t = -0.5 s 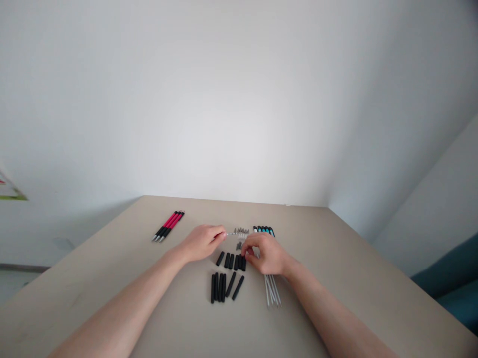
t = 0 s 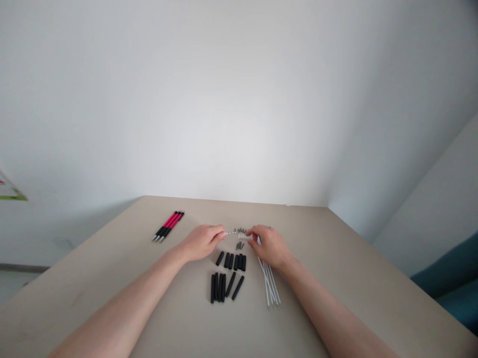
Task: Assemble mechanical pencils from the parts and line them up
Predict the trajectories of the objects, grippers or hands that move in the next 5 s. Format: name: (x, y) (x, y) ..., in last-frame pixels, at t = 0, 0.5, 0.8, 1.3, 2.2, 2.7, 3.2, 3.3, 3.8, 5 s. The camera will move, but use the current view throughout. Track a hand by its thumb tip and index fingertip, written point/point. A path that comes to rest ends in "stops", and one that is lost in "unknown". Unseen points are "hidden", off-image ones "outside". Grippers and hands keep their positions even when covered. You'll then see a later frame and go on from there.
long black pencil tube: (238, 287) (238, 287) (238, 289) (244, 235) (244, 234) (240, 238) stops
left hand: (225, 233)/(222, 243) (225, 233)/(222, 243) (225, 233)/(221, 243) (225, 233)/(222, 243) (229, 235)/(226, 244) (234, 244)/(233, 240) (232, 242)/(232, 244) (232, 241)/(231, 244) (233, 242)/(230, 243) (230, 239)/(231, 241)
right hand: (252, 240)/(247, 238) (249, 277)/(239, 279) (247, 286)/(238, 289) (247, 239)/(245, 239) (245, 236)/(244, 236) (240, 238)/(239, 238) (237, 240)/(238, 242) (239, 240)/(239, 239) (242, 237)/(243, 249) (241, 235)/(246, 252)

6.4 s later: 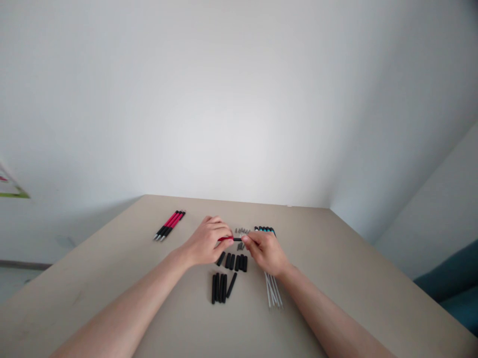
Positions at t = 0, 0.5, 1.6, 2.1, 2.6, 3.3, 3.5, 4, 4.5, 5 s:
red mechanical pencil: (226, 239) (227, 238) (230, 236) (223, 231) (221, 230) (221, 234) (222, 234) stops
long black pencil tube: (240, 240) (240, 239) (228, 217) (226, 213) (231, 229) (231, 233) stops
short black grip sleeve: (245, 264) (245, 264) (245, 264) (245, 264) (245, 264) (246, 244) (248, 234) (249, 233) (250, 232) (244, 232)
left hand: (233, 240)/(231, 243) (233, 239)/(230, 244) (236, 225)/(234, 230) (229, 223)/(231, 225) (226, 232)/(228, 236) (225, 234)/(229, 238) (227, 235)/(230, 239) (229, 238)/(232, 241) stops
right hand: (243, 237)/(251, 253) (244, 236)/(251, 252) (232, 264)/(226, 252) (242, 242)/(237, 235) (253, 237)/(248, 235) (245, 255)/(244, 235) (244, 242)/(249, 226) (244, 239)/(246, 230) (243, 235)/(248, 231) (250, 236)/(244, 232)

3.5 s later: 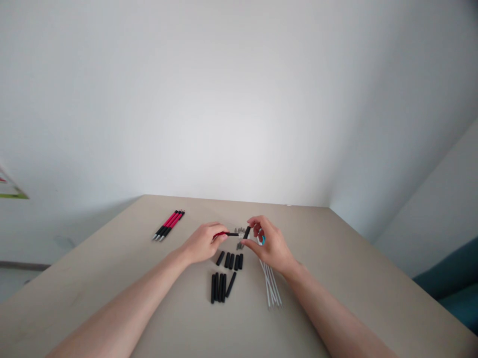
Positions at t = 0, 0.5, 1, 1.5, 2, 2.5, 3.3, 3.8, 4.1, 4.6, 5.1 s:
short black grip sleeve: (247, 233) (248, 232) (249, 231) (243, 231) (238, 235) (236, 236) (234, 239) (232, 233) stops
left hand: (226, 234)/(230, 238) (228, 237)/(232, 240) (231, 239)/(236, 240) (230, 237)/(234, 238) (229, 238)/(234, 239) (233, 242)/(238, 235) (232, 242)/(238, 238) (229, 235)/(230, 240) stops
right hand: (244, 241)/(248, 225) (243, 238)/(245, 229) (243, 234)/(248, 230) (250, 236)/(243, 231) (251, 236)/(241, 228) (248, 237)/(238, 228) (244, 241)/(234, 232) (259, 235)/(248, 225) (258, 237)/(247, 229) (255, 239)/(244, 236) (258, 236)/(248, 231)

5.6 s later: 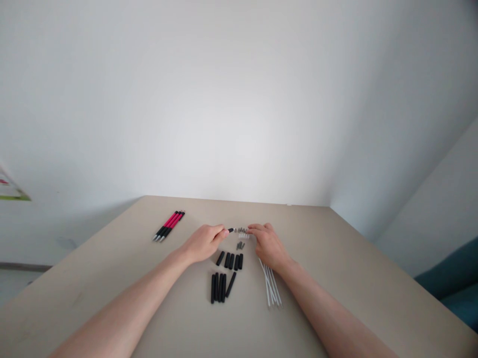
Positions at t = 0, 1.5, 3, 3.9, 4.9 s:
red mechanical pencil: (224, 233) (227, 238) (228, 235) (227, 234) (231, 223)
short black grip sleeve: (229, 231) (234, 236) (236, 236) (236, 237) (242, 228)
silver pencil tip cone: hidden (241, 235) (242, 238) (243, 238) (251, 231)
left hand: (228, 231)/(220, 243) (232, 237)/(224, 248) (230, 237)/(232, 238) (232, 235)/(232, 236) (217, 214)/(215, 226)
right hand: (262, 241)/(245, 233) (243, 234)/(240, 233) (244, 236)/(244, 247) (245, 238)/(245, 250) (252, 231)/(250, 240)

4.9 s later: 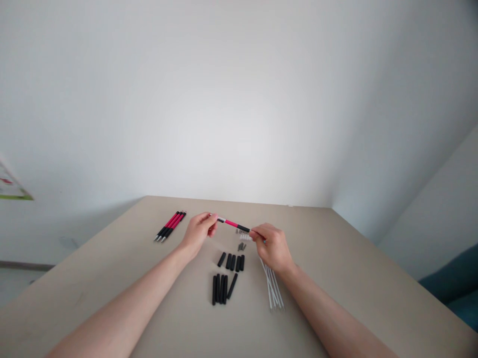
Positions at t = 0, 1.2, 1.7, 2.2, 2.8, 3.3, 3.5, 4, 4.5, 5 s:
red mechanical pencil: (232, 224) (226, 224) (223, 231) (226, 241) (211, 232) (198, 240) (197, 240) (191, 233) (182, 223) (182, 223)
short black grip sleeve: (243, 229) (238, 235) (228, 244) (229, 258) (209, 245) (193, 251) (192, 250) hidden hidden hidden
silver pencil tip cone: (252, 232) (245, 241) (233, 255) (231, 272) (208, 257) (189, 258) (188, 257) hidden hidden hidden
left hand: (218, 215)/(216, 227) (219, 214)/(210, 206) (218, 214)/(212, 207) (227, 221)/(223, 216) (216, 214)/(215, 209) (207, 224)/(207, 225) (206, 225)/(206, 227) (191, 227)/(194, 228) (180, 222)/(184, 222) (185, 222)/(173, 217)
right hand: (253, 232)/(251, 241) (246, 242)/(249, 255) (243, 238)/(240, 254) (239, 244)/(238, 258) (241, 241)/(240, 255) (242, 241)/(241, 255) (242, 241)/(241, 255) (241, 241)/(240, 255) (241, 242)/(241, 256) (244, 239)/(243, 252)

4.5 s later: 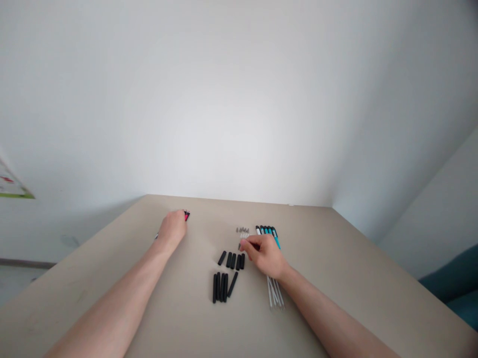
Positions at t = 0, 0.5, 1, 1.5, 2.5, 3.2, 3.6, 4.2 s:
left hand: (181, 221)/(184, 221) (186, 221)/(174, 216) (184, 221)/(176, 219) (181, 224)/(179, 215) (215, 232)/(210, 225) (197, 225)/(193, 223) (181, 224)/(179, 224) (183, 221)/(174, 219)
right hand: (242, 241)/(241, 255) (245, 238)/(243, 251) (259, 226)/(256, 237) (280, 225)/(276, 222) (278, 234)/(278, 230) stops

